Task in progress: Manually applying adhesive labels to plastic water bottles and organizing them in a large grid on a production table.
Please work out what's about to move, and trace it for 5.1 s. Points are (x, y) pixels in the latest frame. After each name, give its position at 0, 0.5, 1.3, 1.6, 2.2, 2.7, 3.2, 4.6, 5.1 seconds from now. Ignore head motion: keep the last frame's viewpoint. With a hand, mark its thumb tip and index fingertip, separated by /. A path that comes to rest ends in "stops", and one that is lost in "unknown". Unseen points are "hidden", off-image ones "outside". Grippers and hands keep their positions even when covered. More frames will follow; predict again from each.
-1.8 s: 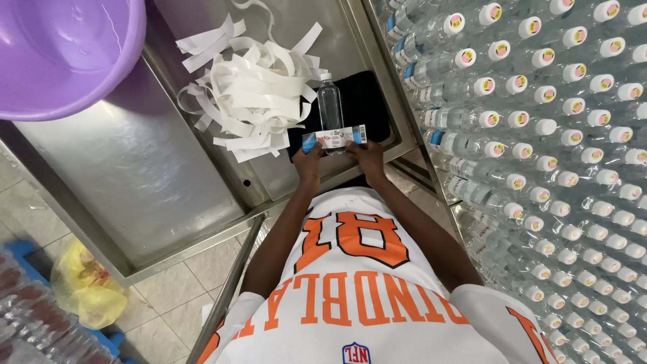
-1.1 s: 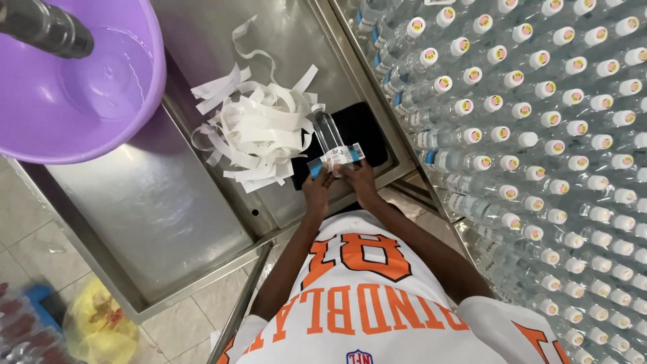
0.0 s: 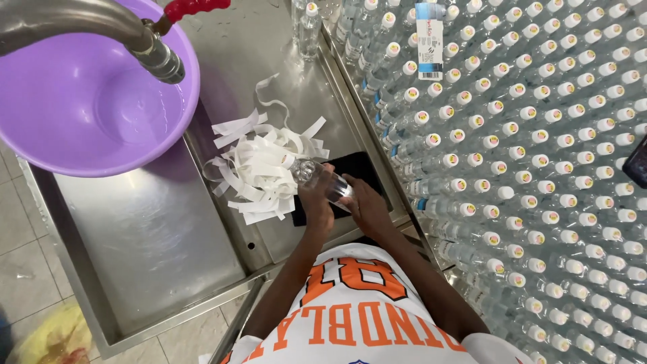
clear plastic water bottle: (321, 182) (379, 166) (379, 166) (372, 171) (342, 168) outside outside hidden hidden
clear plastic water bottle: (309, 32) (309, 32) (309, 32) (309, 32) (309, 32) (309, 32) (309, 32) (329, 181) (331, 194)
blue and white adhesive label: (341, 190) (352, 179) (337, 165) (337, 176) (311, 170) outside outside hidden hidden
blue and white adhesive label: hidden hidden hidden hidden hidden hidden hidden (429, 42) (392, 141)
left hand: (332, 165)/(327, 165) (378, 192)/(344, 150) (349, 186)/(348, 168) (344, 181)/(331, 162) (324, 170)/(309, 156) (288, 146)/(252, 129) (287, 149)/(262, 136) (332, 166)/(313, 171) (338, 190)/(315, 175)
right hand: (341, 200)/(344, 176) (369, 172)/(375, 162) (371, 167)/(384, 152) (355, 179)/(373, 157) (342, 184)/(343, 141) outside outside (432, 80)/(428, 74) (438, 156)/(438, 149)

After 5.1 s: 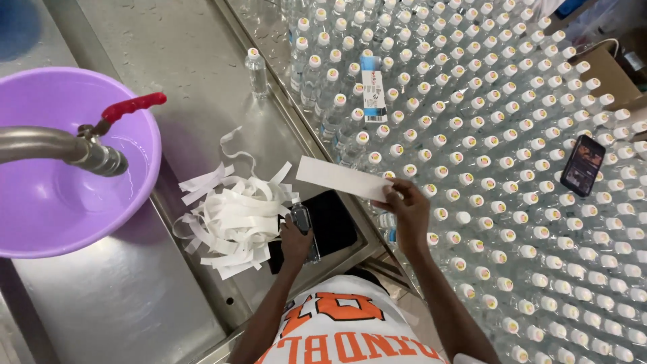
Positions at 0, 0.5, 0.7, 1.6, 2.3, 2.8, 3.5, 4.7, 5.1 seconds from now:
blue and white adhesive label: (346, 180) (316, 206) (320, 205) (330, 221) (320, 231) (313, 223) (321, 208) (295, 225) (309, 243)
left hand: (310, 228)/(287, 215) (280, 196)/(282, 190) (298, 201)/(301, 192) (312, 210)/(310, 202) (312, 209)/(305, 196) (304, 208)/(313, 208) (246, 200)/(260, 209) (280, 220)/(283, 224) (311, 239)/(299, 211)
right hand: (389, 189)/(389, 183) (355, 218)/(366, 205) (320, 219)/(325, 199) (339, 201)/(338, 204) (329, 211)/(331, 208) (316, 219)/(316, 216) (355, 201)/(354, 199) (327, 243)/(318, 232) (315, 233)/(318, 222)

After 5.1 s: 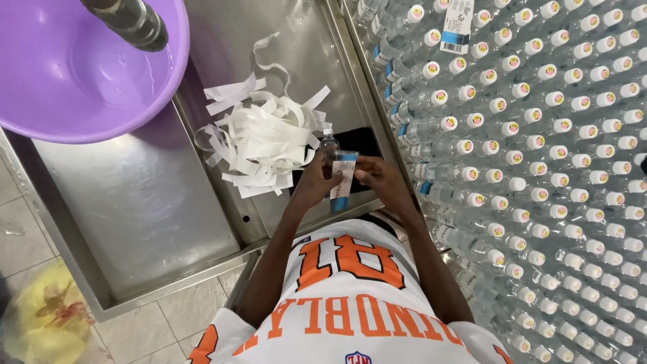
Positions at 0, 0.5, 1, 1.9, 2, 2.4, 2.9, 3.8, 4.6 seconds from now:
clear plastic water bottle: (331, 162) (331, 162) (331, 162) (331, 162) (331, 162) (331, 162) (332, 158) (326, 158) (382, 163)
blue and white adhesive label: (343, 179) (343, 169) (336, 186) (334, 186) (334, 186) (332, 185) (335, 179) (352, 161) (364, 167)
left hand: (346, 175)/(337, 143) (337, 185)/(336, 186) (323, 189)/(319, 191) (322, 188)/(318, 192) (322, 188)/(317, 192) (324, 187)/(320, 194) (325, 183)/(315, 183) (321, 135)/(312, 137) (397, 178)/(366, 125)
right hand: (354, 170)/(357, 158) (356, 169)/(356, 171) (348, 183)/(350, 183) (345, 181)/(350, 182) (345, 181)/(351, 182) (343, 181)/(345, 182) (338, 180)/(357, 174) (334, 180)/(350, 151) (379, 162)/(400, 142)

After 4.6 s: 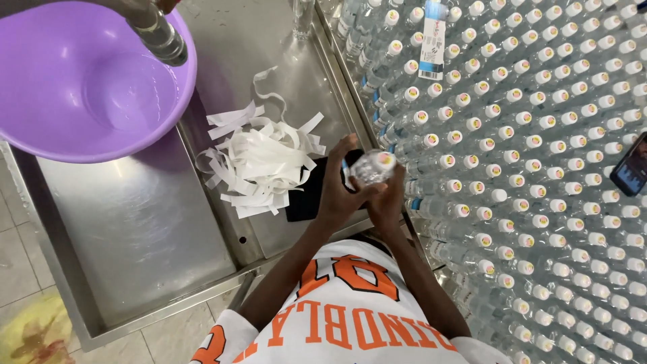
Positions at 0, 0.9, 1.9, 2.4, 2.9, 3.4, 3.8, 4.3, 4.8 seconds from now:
clear plastic water bottle: (370, 172) (381, 186) outside hidden hidden hidden hidden hidden hidden
clear plastic water bottle: (303, 16) (303, 16) (303, 16) (303, 16) (303, 16) (301, 13) (297, 70) (325, 190) (335, 186)
blue and white adhesive label: (354, 178) (348, 183) outside hidden hidden hidden hidden hidden hidden
blue and white adhesive label: hidden hidden hidden hidden hidden (437, 33) (433, 40) (456, 44) (381, 140)
left hand: (384, 185)/(354, 140) (362, 188)/(347, 164) (293, 138)/(263, 123) (248, 50)/(270, 32) (340, 75)/(335, 31) (315, 19)/outside (313, 55)/(288, 49) (340, 170)/(315, 169) (345, 163)/(323, 154)
right hand: (368, 174)/(387, 157) (366, 207)/(367, 164) outside (275, 90)/(273, 62) (372, 80)/(348, 79) (423, 86)/(420, 67) (438, 72)/(432, 63) (486, 72)/(491, 64) (405, 163)/(405, 155)

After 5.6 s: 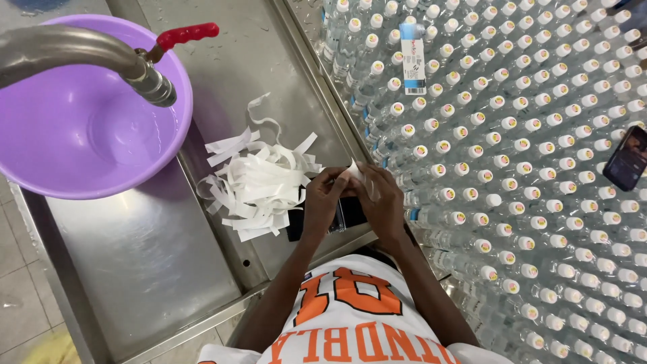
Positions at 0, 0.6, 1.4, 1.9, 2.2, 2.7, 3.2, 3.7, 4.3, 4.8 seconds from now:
blue and white adhesive label: (359, 178) (347, 176) (347, 178) (333, 177) (323, 185) (346, 178) (335, 186) (359, 176) (312, 197) (331, 215)
white label backing strip: hidden hidden hidden hidden hidden hidden (330, 186) (261, 173) hidden hidden
left hand: (347, 174)/(352, 171) (346, 176)/(346, 175) (344, 181)/(343, 181) (300, 169)/(300, 167) (315, 167)/(316, 162) (314, 179)/(322, 176) (331, 181)/(339, 175) (226, 173)/(235, 179) (302, 194)/(302, 196) (330, 206)/(324, 207)
right hand: (353, 179)/(358, 164) (352, 176)/(350, 170) (348, 173)/(347, 168) (363, 193)/(362, 196) (360, 179)/(361, 169) (369, 168)/(367, 168) (337, 187)/(336, 181) (393, 176)/(393, 173) (333, 226)/(322, 223) (368, 214)/(363, 209)

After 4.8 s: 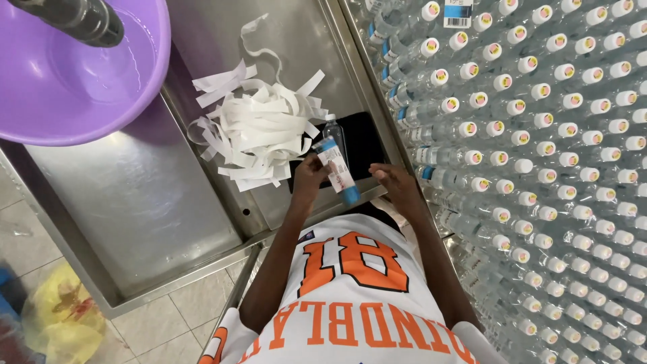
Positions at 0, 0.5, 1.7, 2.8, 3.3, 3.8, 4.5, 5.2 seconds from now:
clear plastic water bottle: (336, 149) (336, 149) (336, 149) (338, 150) (330, 161) (319, 165) (381, 186) (392, 184)
blue and white adhesive label: (337, 170) (350, 163) (340, 174) (341, 168) (352, 163) (348, 153) (352, 156) (356, 159)
left hand: (336, 161)/(329, 160) (340, 178)/(335, 171) (327, 177)/(323, 180) (332, 173)/(327, 175) (323, 133)/(309, 128) (330, 124)/(301, 120) (399, 163)/(370, 125) (368, 162)/(354, 142)
right hand: (378, 172)/(372, 165) (363, 163)/(363, 166) (350, 169)/(354, 170) (340, 168)/(358, 162) (344, 182)/(370, 146) (338, 168)/(350, 138) (349, 173)/(374, 127) (366, 166)/(382, 133)

